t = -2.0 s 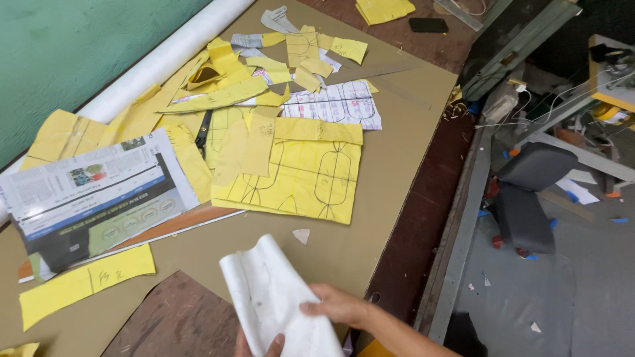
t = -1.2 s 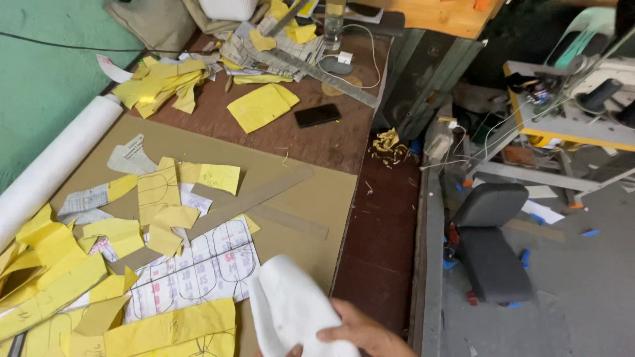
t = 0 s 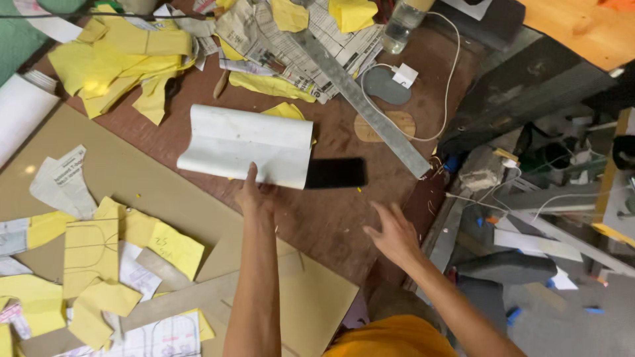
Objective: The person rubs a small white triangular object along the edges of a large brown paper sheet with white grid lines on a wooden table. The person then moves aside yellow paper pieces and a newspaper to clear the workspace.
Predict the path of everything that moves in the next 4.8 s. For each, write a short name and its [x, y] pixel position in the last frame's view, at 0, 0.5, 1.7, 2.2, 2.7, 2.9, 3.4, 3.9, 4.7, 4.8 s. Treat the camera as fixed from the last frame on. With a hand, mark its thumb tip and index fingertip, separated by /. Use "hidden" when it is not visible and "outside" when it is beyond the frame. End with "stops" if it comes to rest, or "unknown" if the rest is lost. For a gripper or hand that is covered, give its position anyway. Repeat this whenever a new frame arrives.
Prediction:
folded white sheet: [248, 147] [253, 107] [272, 74] hidden hidden hidden hidden hidden hidden hidden
black smartphone: [335, 173] [346, 177] [320, 77] hidden hidden hidden hidden hidden hidden hidden
white printed pattern with black ovals: [149, 340] [149, 340] [149, 340] [149, 340] [149, 340] [149, 340] [149, 340] [149, 340] outside outside
left hand: [254, 167]/[253, 169] [261, 126]/[247, 128] [421, 292]/[407, 291] outside outside outside outside outside outside outside
right hand: [365, 231]/[376, 203] [367, 199]/[368, 161] [276, 192]/[282, 188] [270, 318]/[261, 327] outside outside outside outside outside outside

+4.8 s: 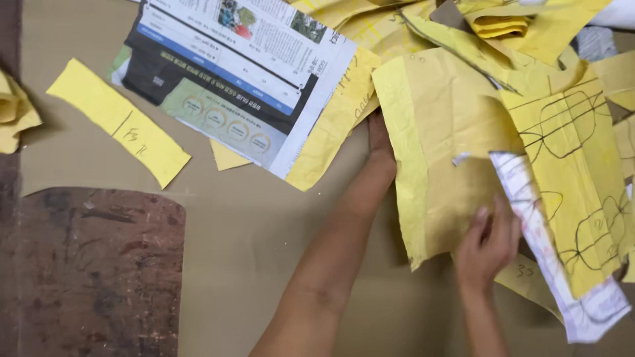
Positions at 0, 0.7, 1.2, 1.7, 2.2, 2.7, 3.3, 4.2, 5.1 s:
yellow pattern with black ovals: [575, 178] [547, 224] stops
pale yellow pattern with bright edge strip: [442, 154] [320, 355] stops
newspaper pattern with yellow band: [238, 84] [264, 108] [316, 235] [256, 236] [289, 272] [290, 280] [282, 288] [273, 306] [268, 294]
white printed pattern with black ovals: [551, 253] [495, 290] stops
white triangular chalk: [340, 280] [340, 280] [314, 286] hidden hidden hidden hidden hidden hidden
left hand: [423, 120]/[412, 87] [306, 172]/[295, 139] [201, 318]/[202, 278] [148, 222]/[148, 200] [187, 209]/[166, 175] [222, 314]/[205, 281] [217, 321]/[205, 295] [209, 329]/[203, 309] [266, 352]/[255, 322]
right hand: [482, 214]/[496, 200] [343, 280]/[342, 271] [315, 335]/[324, 307] [328, 311]/[322, 279] [344, 352]/[347, 333] [336, 354]/[339, 338] outside/[334, 349] outside outside/[341, 354]

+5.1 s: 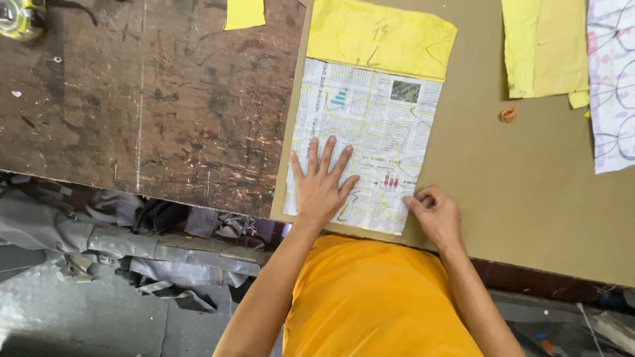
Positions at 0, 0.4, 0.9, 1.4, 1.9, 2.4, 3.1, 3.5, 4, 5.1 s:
newspaper pattern with yellow band: [367, 124] [364, 135] [361, 125] [366, 123] [367, 131] [364, 117] [371, 121] [372, 132] [360, 128] [377, 115]
left hand: [355, 179]/[349, 148] [357, 185]/[350, 154] [349, 115]/[344, 90] [339, 52]/[322, 19] [339, 56]/[324, 24] [348, 63]/[339, 32] [324, 206]/[304, 182] [324, 206]/[305, 182] [318, 204]/[295, 181] [338, 105]/[318, 80]
right hand: [410, 199]/[419, 199] [354, 91]/[359, 61] [360, 42]/[365, 12] [412, 57]/[423, 29] [425, 68]/[440, 42] [423, 63]/[439, 35] [447, 53]/[459, 40] [444, 73]/[457, 51] [374, 214]/[369, 187] [422, 126]/[433, 123]

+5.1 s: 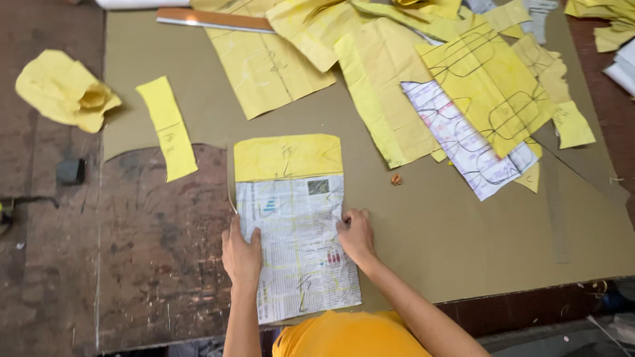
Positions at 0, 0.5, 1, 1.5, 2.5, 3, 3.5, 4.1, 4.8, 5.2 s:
pale yellow pattern with bright edge strip: [385, 94] [385, 94] [385, 94] [354, 77] [331, 193] [326, 150] [326, 150] hidden hidden hidden
newspaper pattern with yellow band: [296, 228] [410, 174] [414, 225] [433, 216] [507, 222] [411, 188] [311, 195] [330, 204] [323, 199] [381, 187]
yellow pattern with black lines and white ovals: [266, 64] [266, 64] [266, 64] [266, 64] [266, 64] [266, 64] [266, 64] [206, 64] [184, 56] [325, 172]
left hand: [259, 231]/[237, 216] [316, 234]/[304, 209] [328, 124]/[323, 104] [317, 92]/[313, 97] [379, 203]/[368, 188] [314, 191]/[298, 162] [261, 167]/[253, 146] [225, 122]/[213, 103] [233, 86]/[228, 78] [312, 251]/[317, 245]
right hand: [338, 224]/[346, 219] [458, 167]/[463, 162] [455, 223]/[452, 221] [479, 221]/[476, 217] [541, 217]/[529, 208] [457, 200]/[450, 194] [345, 218]/[349, 224] [347, 184]/[354, 187] [366, 189]/[368, 187] [424, 177]/[401, 184]

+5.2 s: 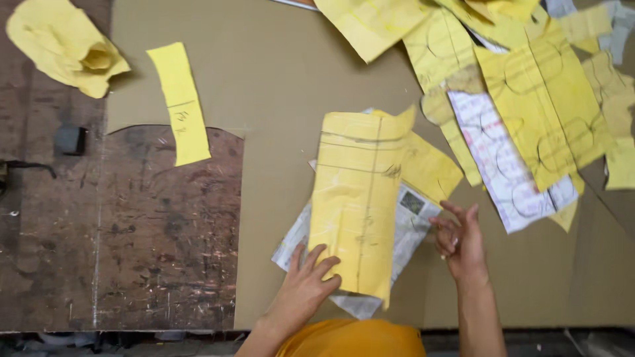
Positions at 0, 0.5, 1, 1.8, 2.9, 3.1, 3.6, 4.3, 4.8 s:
pale yellow pattern with bright edge strip: hidden hidden hidden [368, 160] [365, 114] [254, 25] hidden hidden hidden
newspaper pattern with yellow band: [417, 203] [437, 206] [452, 209] [456, 230] [444, 197] [276, 95] [310, 83] [339, 103] [339, 103]
yellow pattern with black lines and white ovals: [357, 203] [375, 203] [387, 203] [409, 211] [392, 200] [340, 151] [234, 3] [268, 45] [268, 45]
square yellow pattern marked 35: [372, 25] [372, 25] [372, 25] [372, 25] [372, 25] [372, 25] [372, 25] [330, 100] [352, 199]
left hand: [329, 283]/[335, 277] [330, 224]/[318, 195] [343, 201]/[331, 169] [361, 222]/[353, 189] [349, 201]/[346, 176] [274, 165]/[264, 144] [216, 71]/[197, 58] [213, 83]/[181, 69] [317, 177]/[289, 143]
right hand: [473, 204]/[441, 202] [409, 241]/[417, 236] [400, 249]/[406, 248] [423, 253]/[447, 251] [419, 229]/[422, 222] [414, 212]/[419, 204] [367, 71]/[372, 66] [376, 136]/[367, 136] [393, 225]/[391, 225]

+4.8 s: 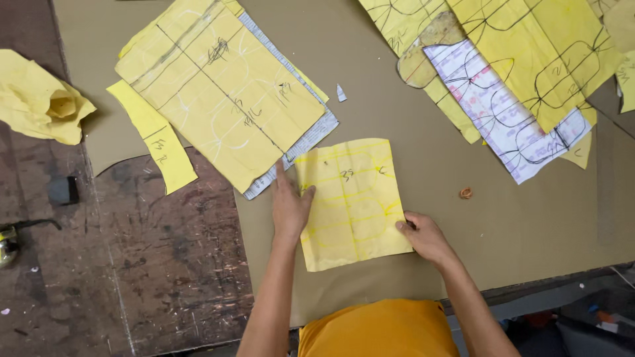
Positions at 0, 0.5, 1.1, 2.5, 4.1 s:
pale yellow pattern with bright edge strip: hidden hidden hidden [168, 32] [293, 99]
newspaper pattern with yellow band: [313, 129] [313, 129] [313, 129] [337, 34] [335, 20]
yellow pattern with black lines and white ovals: [220, 91] [220, 91] [210, 69] outside [240, 15]
square yellow pattern marked 35: [352, 203] [360, 209] [400, 67] [405, 81] [396, 89]
left hand: [313, 188]/[280, 159] [312, 192]/[297, 169] [286, 149]/[263, 110] [224, 21]/[215, 24] [222, 52]/[221, 62]
right hand: [398, 221]/[396, 220] [408, 223]/[402, 219] [454, 110]/[451, 106] [435, 126]/[433, 129] [432, 132]/[429, 132]

